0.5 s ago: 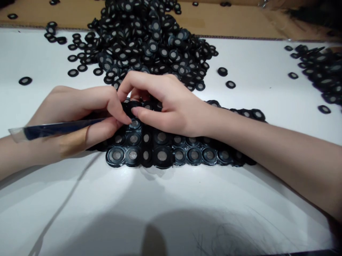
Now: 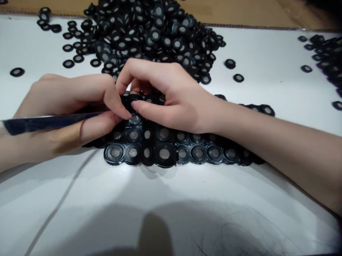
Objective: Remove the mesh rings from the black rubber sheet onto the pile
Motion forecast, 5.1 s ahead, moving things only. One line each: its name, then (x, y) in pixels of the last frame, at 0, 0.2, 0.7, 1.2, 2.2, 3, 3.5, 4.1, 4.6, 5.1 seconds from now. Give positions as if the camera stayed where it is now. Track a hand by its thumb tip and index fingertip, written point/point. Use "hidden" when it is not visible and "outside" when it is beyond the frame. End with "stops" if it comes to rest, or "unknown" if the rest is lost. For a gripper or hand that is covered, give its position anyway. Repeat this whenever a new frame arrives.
blue pen-like tool: hidden hidden (58, 124) (62, 123) (47, 112) (52, 121) (59, 131) (52, 130) (48, 127) (49, 123)
right hand: (135, 94)/(125, 101) (135, 98)/(124, 101) (137, 103)/(118, 100) (134, 105)/(115, 98) (127, 123)/(118, 101) (134, 111)/(124, 105) (136, 109)/(125, 107) (142, 114)/(118, 100) (136, 114)/(118, 90) (136, 115)/(118, 90)

